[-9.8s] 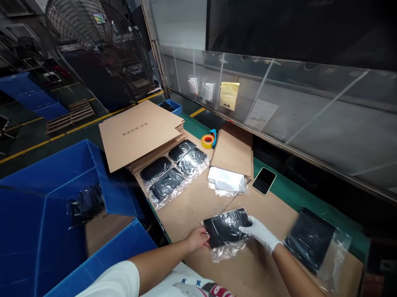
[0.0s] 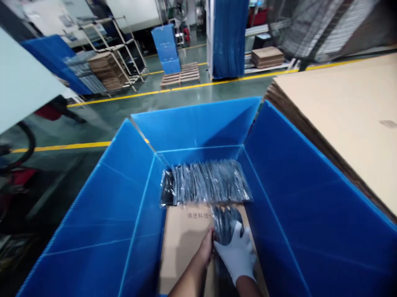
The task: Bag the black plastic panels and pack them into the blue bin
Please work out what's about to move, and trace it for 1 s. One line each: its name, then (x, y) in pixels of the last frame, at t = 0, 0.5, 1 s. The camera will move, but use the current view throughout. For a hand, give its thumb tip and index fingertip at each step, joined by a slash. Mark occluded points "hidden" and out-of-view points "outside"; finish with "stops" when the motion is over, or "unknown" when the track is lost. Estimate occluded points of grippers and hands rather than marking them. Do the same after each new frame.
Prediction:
right hand: (220, 237)/(240, 224) (223, 235)/(235, 219) (229, 233)/(239, 221)

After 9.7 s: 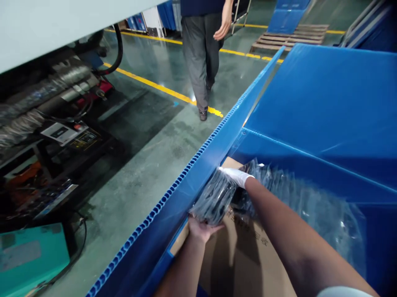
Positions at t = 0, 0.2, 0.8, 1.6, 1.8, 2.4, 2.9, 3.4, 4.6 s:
bundle of bagged black panels: (214, 198) (217, 191) (231, 173) (241, 173) (241, 173) (239, 165) (236, 165) (234, 164) (232, 166)
left hand: (195, 209)/(206, 206) (202, 199)/(212, 198) (213, 184)/(226, 186) (224, 199)/(229, 198) (247, 189)/(251, 187) (247, 181)/(242, 174) (245, 181)/(242, 174) (248, 179)/(243, 176) (243, 208)/(239, 207)
right hand: (217, 166)/(218, 167) (220, 163)/(222, 163) (245, 183)/(255, 178) (252, 238)/(260, 228) (264, 216)/(261, 203) (241, 204)/(244, 188) (253, 199)/(250, 199) (248, 198)/(246, 199) (195, 283)/(201, 246)

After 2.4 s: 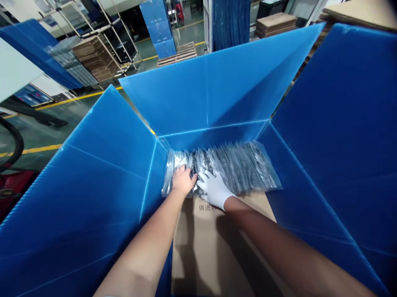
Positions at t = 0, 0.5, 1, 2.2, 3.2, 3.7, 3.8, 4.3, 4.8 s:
left hand: (195, 175)/(191, 171) (194, 176)/(191, 172) (196, 173)/(193, 172) (209, 197)/(208, 199) (252, 207)/(255, 199) unknown
right hand: (201, 196)/(196, 182) (206, 185)/(206, 187) (202, 188)/(204, 189) outside/(204, 262) (205, 271)/(197, 259) (212, 270)/(200, 262) (212, 273)/(201, 261) stops

